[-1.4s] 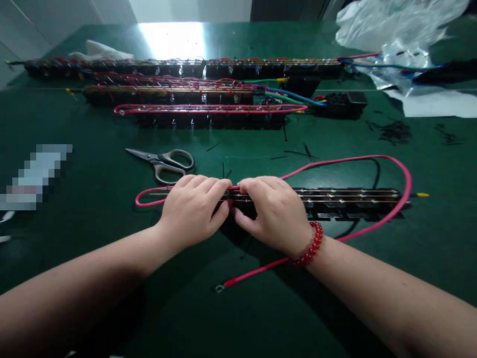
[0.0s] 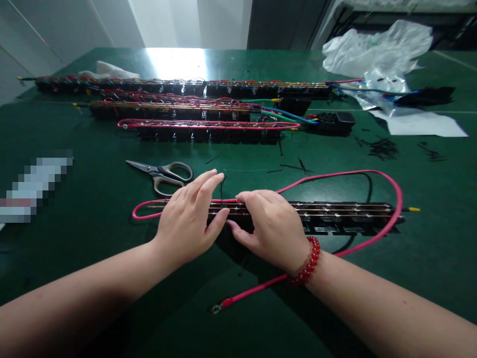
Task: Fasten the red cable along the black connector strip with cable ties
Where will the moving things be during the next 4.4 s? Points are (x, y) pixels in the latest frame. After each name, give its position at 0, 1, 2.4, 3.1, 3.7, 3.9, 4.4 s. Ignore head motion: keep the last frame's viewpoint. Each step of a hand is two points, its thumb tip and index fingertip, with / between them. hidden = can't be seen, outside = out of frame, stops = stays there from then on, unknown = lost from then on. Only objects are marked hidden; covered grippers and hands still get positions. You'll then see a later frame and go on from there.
red cable with ring terminal: (346, 172) (336, 174) stops
black cable tie: hidden hidden hidden (239, 238) (231, 218) (232, 218) (238, 212)
left hand: (224, 208)/(222, 175) (236, 250)/(240, 258) (236, 248)/(244, 249) (231, 236)/(230, 248) (226, 220)/(217, 229) (227, 223)/(221, 230) (232, 224)/(230, 224)
right hand: (232, 219)/(235, 203) (229, 217)/(235, 206) (259, 198)/(261, 166) (258, 207)/(245, 196) (233, 222)/(231, 224) (232, 225)/(231, 224) (243, 209)/(240, 212)

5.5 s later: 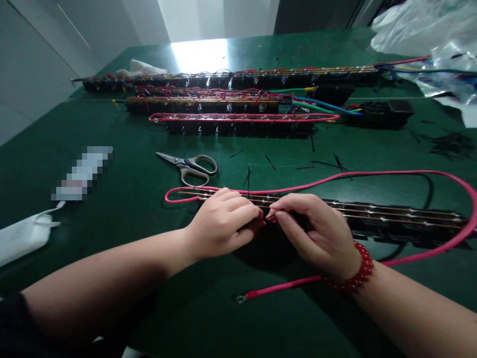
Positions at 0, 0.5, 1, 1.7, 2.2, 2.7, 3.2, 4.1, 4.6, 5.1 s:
black connector strip with copper rails: (320, 215) (320, 215) (320, 215) (321, 215) (304, 211) (301, 212) stops
red cable with ring terminal: (391, 172) (391, 172) (391, 172) (390, 174) (370, 165) (367, 166) stops
black cable tie: (265, 214) (268, 216) (278, 211) (276, 209) (275, 213) (268, 215) (266, 208) (257, 202) (256, 198) (257, 197)
left hand: (255, 221)/(256, 221) (256, 221)/(258, 220) (265, 255)/(257, 252) (251, 215)/(261, 193) (251, 215)/(244, 195) (249, 217)/(253, 197) (247, 215)/(255, 196) (249, 216)/(258, 195) (247, 214)/(260, 185) (246, 215)/(259, 183)
right hand: (277, 213)/(271, 207) (273, 211)/(277, 211) (281, 206)/(285, 208) (284, 208)/(280, 210) (279, 215)/(276, 216) (275, 218)/(273, 218) (274, 209)/(276, 209) (262, 214)/(260, 216) (264, 213)/(257, 210) (263, 212)/(256, 210)

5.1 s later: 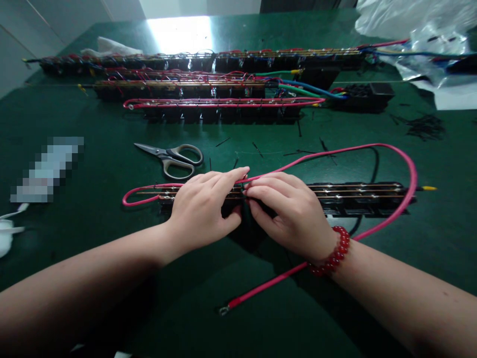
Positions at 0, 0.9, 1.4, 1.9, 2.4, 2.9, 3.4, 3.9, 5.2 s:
left hand: (235, 204)/(247, 170) (236, 204)/(248, 176) (236, 203)/(249, 175) (235, 204)/(248, 171) (235, 202)/(247, 178) (238, 202)/(249, 181) (238, 202)/(250, 181) (237, 203)/(251, 181) (238, 203)/(248, 185)
right hand: (250, 200)/(243, 198) (251, 200)/(243, 196) (251, 200)/(244, 196) (250, 201)/(241, 196) (255, 193)/(251, 192) (256, 188)/(254, 189) stops

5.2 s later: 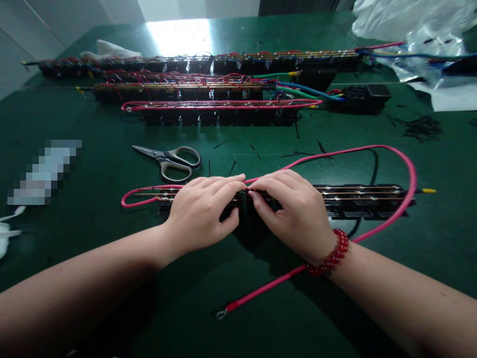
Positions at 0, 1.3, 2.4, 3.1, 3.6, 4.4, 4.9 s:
black cable tie: (246, 185) (245, 185) (244, 186) (244, 200) (247, 196) (247, 195) (245, 199)
right hand: (255, 191)/(250, 192) (255, 191)/(250, 192) (255, 199)/(249, 199) (251, 215)/(243, 213) (260, 201)/(250, 200) (265, 198)/(257, 194) (262, 205)/(253, 202)

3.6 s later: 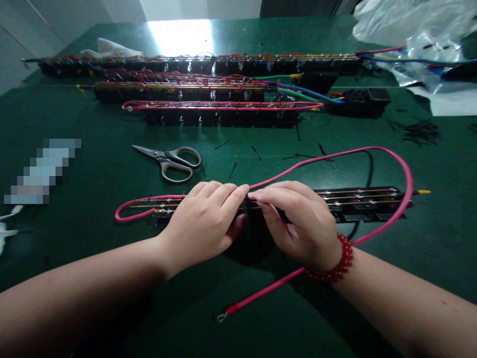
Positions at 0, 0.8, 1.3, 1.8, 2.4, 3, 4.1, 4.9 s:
left hand: (240, 214)/(247, 188) (239, 207)/(246, 192) (239, 207)/(245, 191) (239, 209)/(244, 192) (237, 207)/(245, 188) (239, 208)/(249, 191) (233, 199)/(245, 181) (234, 200)/(244, 191)
right hand: (261, 203)/(251, 202) (267, 201)/(258, 197) (263, 208)/(255, 204) (267, 208)/(260, 208) (247, 214)/(244, 216) (248, 216)/(246, 220) (248, 210)/(241, 206) (249, 207)/(241, 206)

